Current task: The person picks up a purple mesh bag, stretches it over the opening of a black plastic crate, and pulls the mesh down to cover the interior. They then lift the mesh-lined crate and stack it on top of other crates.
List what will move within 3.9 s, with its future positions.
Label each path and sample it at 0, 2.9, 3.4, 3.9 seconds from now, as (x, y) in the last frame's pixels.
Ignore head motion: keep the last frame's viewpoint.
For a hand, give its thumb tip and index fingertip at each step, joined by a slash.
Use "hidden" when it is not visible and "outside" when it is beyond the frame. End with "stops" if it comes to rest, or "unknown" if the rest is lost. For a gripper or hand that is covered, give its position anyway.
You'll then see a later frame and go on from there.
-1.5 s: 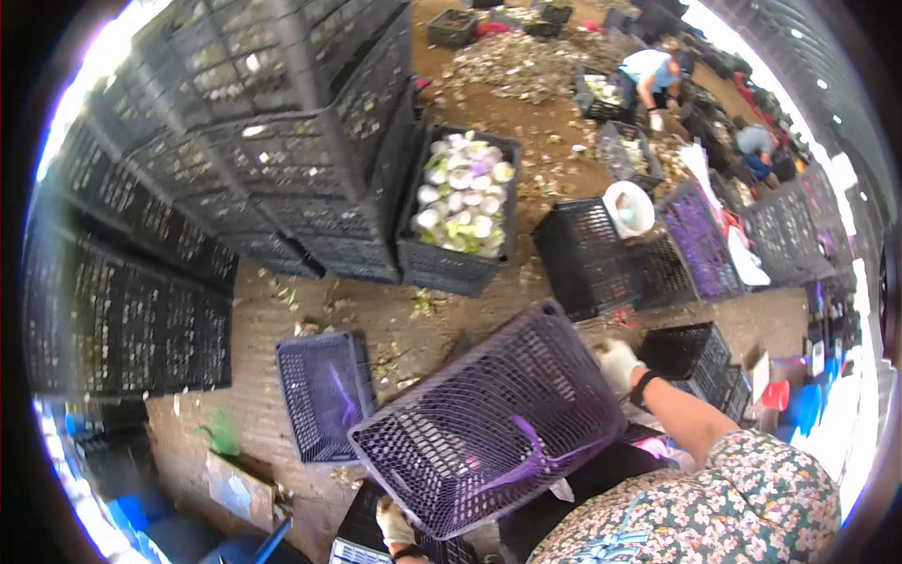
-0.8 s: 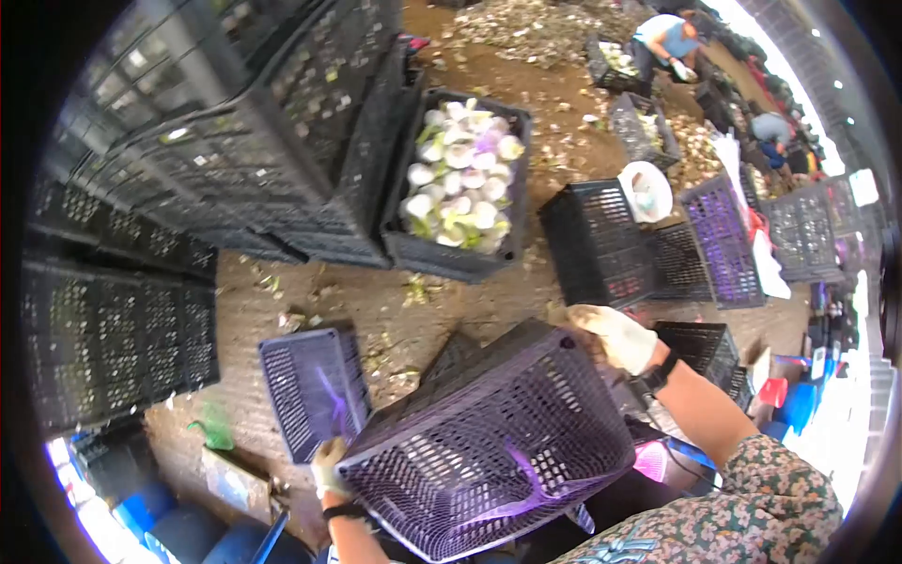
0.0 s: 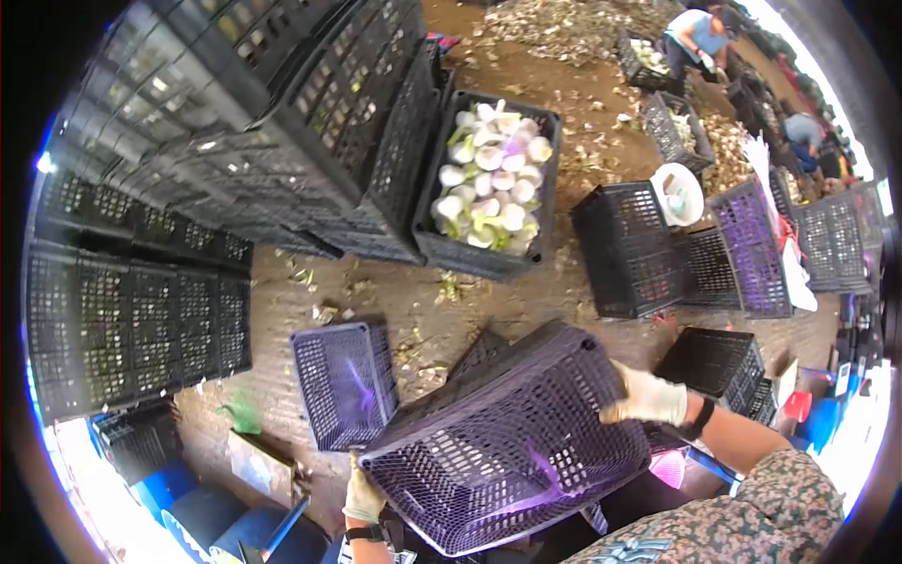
black plastic crate: (505, 440) hidden hidden (263, 384)
black plastic crate: (712, 369) hidden (728, 364) (746, 358)

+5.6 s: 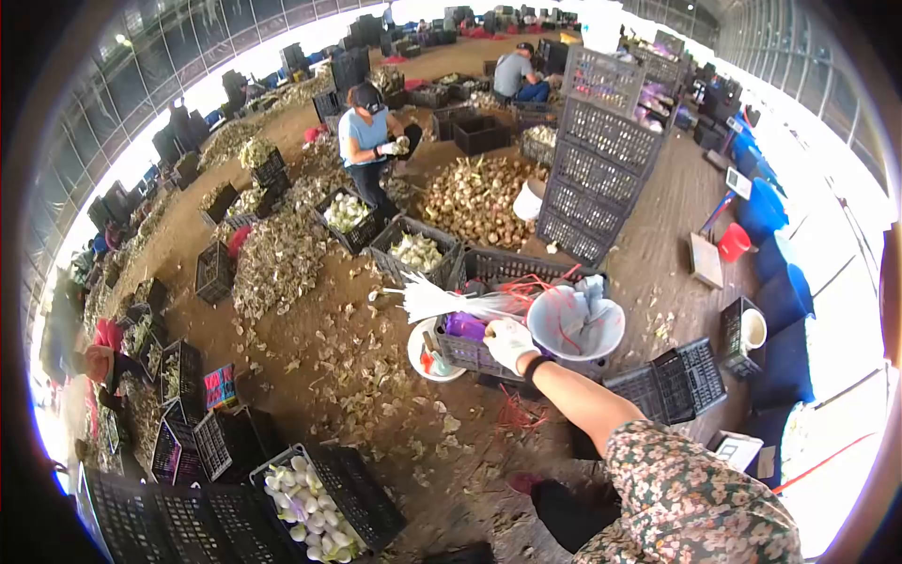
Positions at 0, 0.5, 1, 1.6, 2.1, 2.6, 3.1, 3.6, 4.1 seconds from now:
purple mesh bag: hidden (485, 309) (488, 312) (380, 406) outside hidden hidden hidden hidden

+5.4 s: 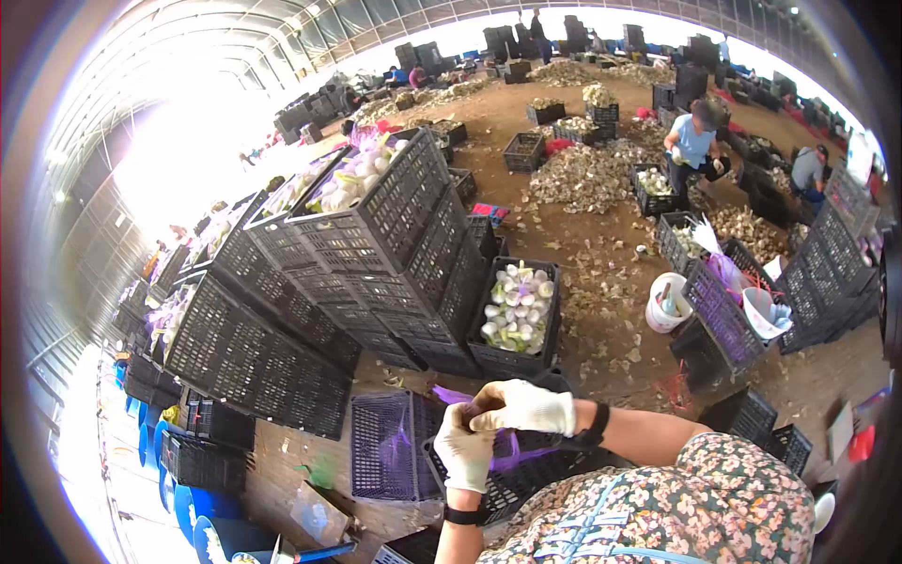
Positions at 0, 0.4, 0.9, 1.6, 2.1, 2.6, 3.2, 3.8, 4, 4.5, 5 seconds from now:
purple mesh bag: (500, 444) (495, 435) (498, 442) (523, 449) (529, 421) (545, 432) (494, 419) (510, 434) (508, 439) (525, 447) (533, 449)
left hand: (496, 414)/(476, 408) (477, 432)/(476, 415) (399, 487)/(406, 488) (431, 467)/(435, 468) (431, 453)/(435, 458) (469, 471)/(468, 470) (408, 447)/(409, 451) (435, 498)/(443, 497) (432, 506)/(442, 508) (441, 503)/(448, 513) (460, 517)/(457, 517)
right hand: (476, 425)/(478, 410) (503, 398)/(497, 401) (570, 372)/(570, 376) (576, 391)/(557, 391) (602, 351)/(597, 364) (588, 380)/(571, 382) (572, 353)/(570, 358) (589, 412)/(588, 417) (587, 410)/(578, 417) (606, 429)/(601, 439) (620, 431)/(618, 440)

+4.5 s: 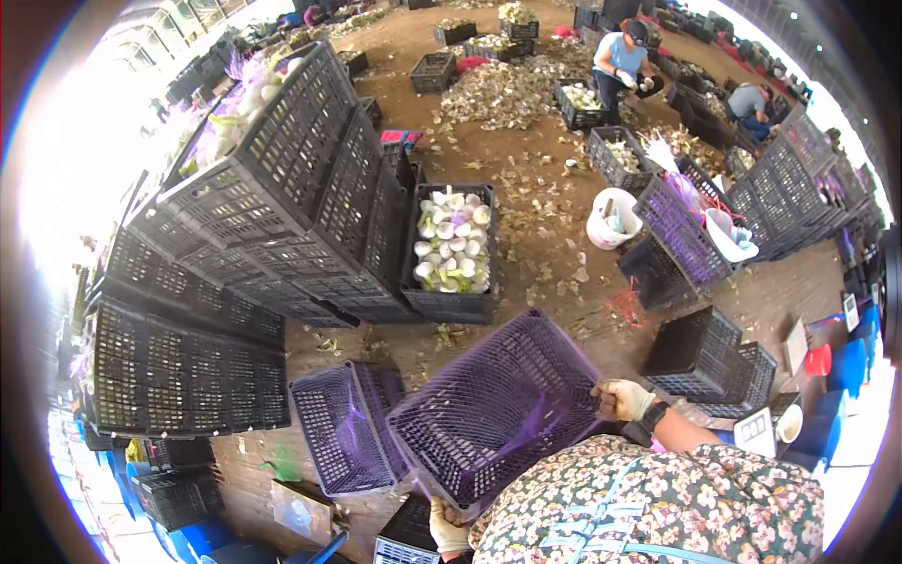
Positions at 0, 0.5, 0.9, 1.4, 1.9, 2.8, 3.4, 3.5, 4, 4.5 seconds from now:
black plastic crate: (496, 412) (493, 403) (494, 403) (491, 412) (474, 409) (461, 416) (482, 426) (484, 425) (478, 412) (476, 417)
purple mesh bag: (510, 416) (511, 409) (513, 404) (520, 412) (501, 418) (466, 423) (485, 422) (491, 424) (481, 417) (481, 424)
left hand: (432, 499)/(444, 508) (451, 498)/(447, 498) (458, 508)/(456, 503) (448, 503)/(444, 497) (428, 495)/(426, 488) (360, 403)/(362, 399) (384, 444)/(383, 438) (400, 459)/(398, 455) (438, 473)/(430, 476) (437, 511)/(439, 511)
right hand: (599, 380)/(596, 392) (606, 374)/(604, 383) (590, 363)/(591, 377) (596, 350)/(597, 347) (464, 401)/(448, 393) (394, 368)/(401, 365) (414, 356)/(421, 346) (412, 340)/(417, 329) (508, 485)/(502, 477) (517, 465)/(506, 442)

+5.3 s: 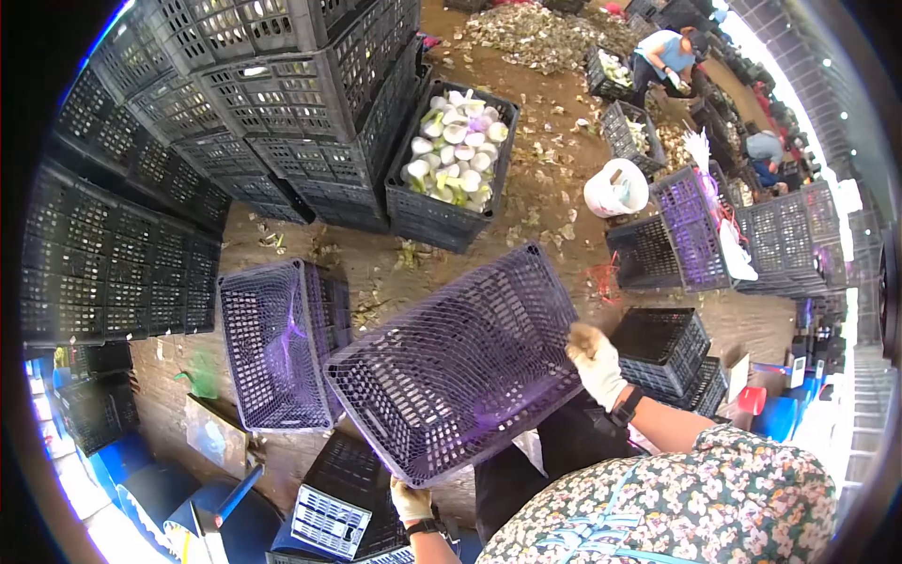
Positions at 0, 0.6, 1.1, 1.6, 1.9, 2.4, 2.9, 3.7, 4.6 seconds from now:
black plastic crate: (454, 364) (459, 361) (491, 344) (472, 370) (515, 326) (496, 320) (467, 369) (497, 363) (307, 382)
purple mesh bag: (465, 384) (466, 384) (498, 370) (469, 397) (521, 342) (500, 339) (466, 390) (497, 359) (318, 385)
left hand: (404, 479)/(399, 466) (382, 458)/(376, 447) (403, 395)/(389, 394) (400, 382)/(389, 384) (402, 383)/(387, 382) (386, 390)/(367, 385) (382, 395)/(374, 396) (292, 387)/(369, 369) (342, 501)/(331, 496)
right hand: (570, 351)/(573, 330) (586, 340)/(576, 332) (585, 364)/(586, 341) (594, 319)/(586, 321) (569, 238)/(551, 245) (533, 221)/(522, 221) (579, 313)/(566, 294) (619, 339)/(607, 329) (472, 279)/(460, 231)

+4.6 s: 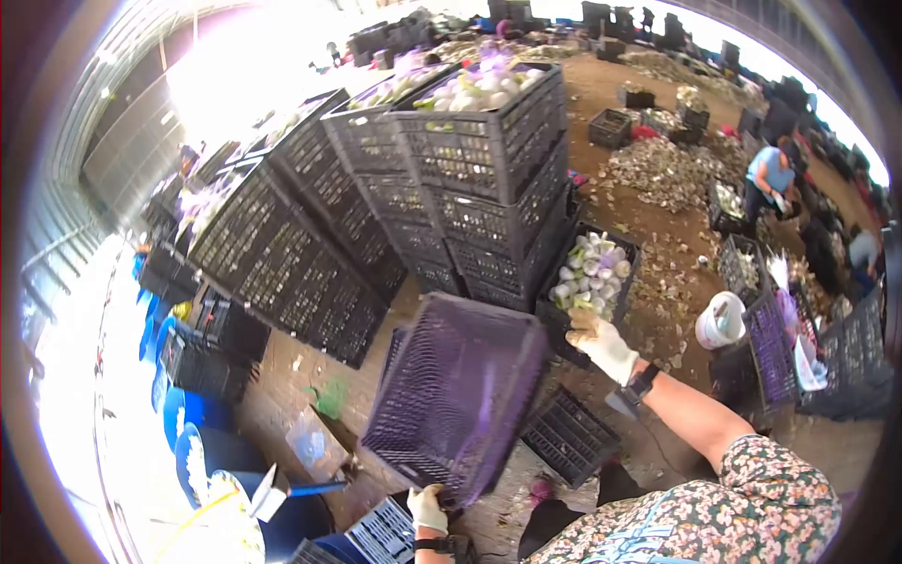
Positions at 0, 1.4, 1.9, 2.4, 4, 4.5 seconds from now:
black plastic crate: (455, 398) hidden hidden hidden (454, 373) hidden
purple mesh bag: (462, 402) hidden hidden hidden (459, 376) hidden
black plastic crate: (738, 471) (738, 471) (738, 471) hidden (618, 416) hidden

